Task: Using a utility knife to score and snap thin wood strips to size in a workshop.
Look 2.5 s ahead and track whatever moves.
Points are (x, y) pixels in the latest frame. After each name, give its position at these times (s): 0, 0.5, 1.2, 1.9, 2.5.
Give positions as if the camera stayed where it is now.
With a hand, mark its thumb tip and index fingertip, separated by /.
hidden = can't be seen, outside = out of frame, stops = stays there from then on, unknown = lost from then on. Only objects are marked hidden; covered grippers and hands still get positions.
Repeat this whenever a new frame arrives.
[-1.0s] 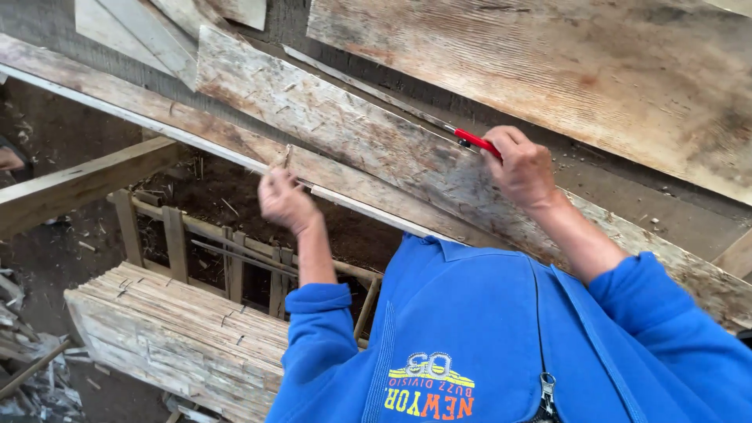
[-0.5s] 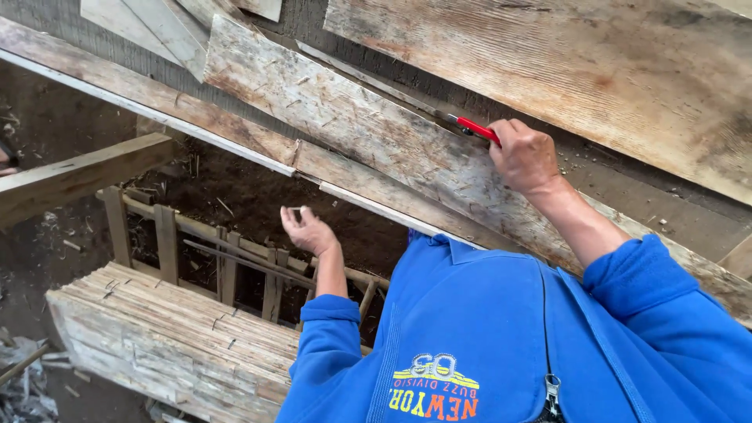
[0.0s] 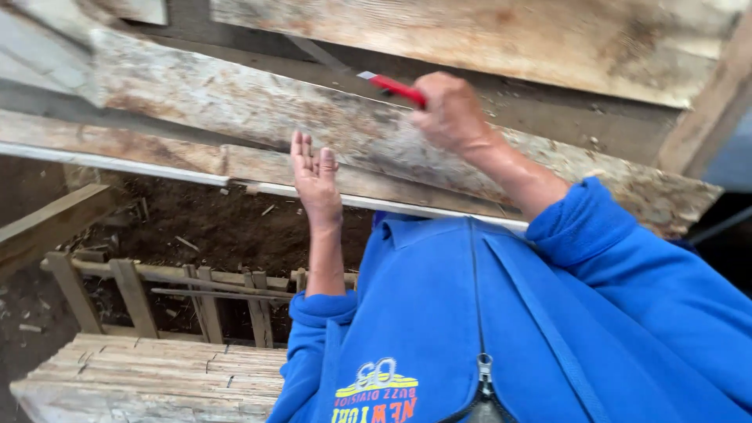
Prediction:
red utility knife: (396, 88) (411, 173) (548, 132) (415, 113) (394, 107)
long mottled wood veneer strip: (370, 132) (370, 132) (335, 124) (318, 121) (319, 126)
thin narrow wood offcut: (323, 56) (220, 234) hidden hidden hidden
left hand: (322, 151)/(296, 134) (268, 230)/(259, 230) (373, 181)/(346, 176) (406, 124)/(354, 108) (404, 126)/(352, 109)
right hand: (414, 111)/(414, 104) (433, 193)/(425, 179) (542, 154)/(546, 139) (428, 121)/(421, 99) (407, 108)/(402, 93)

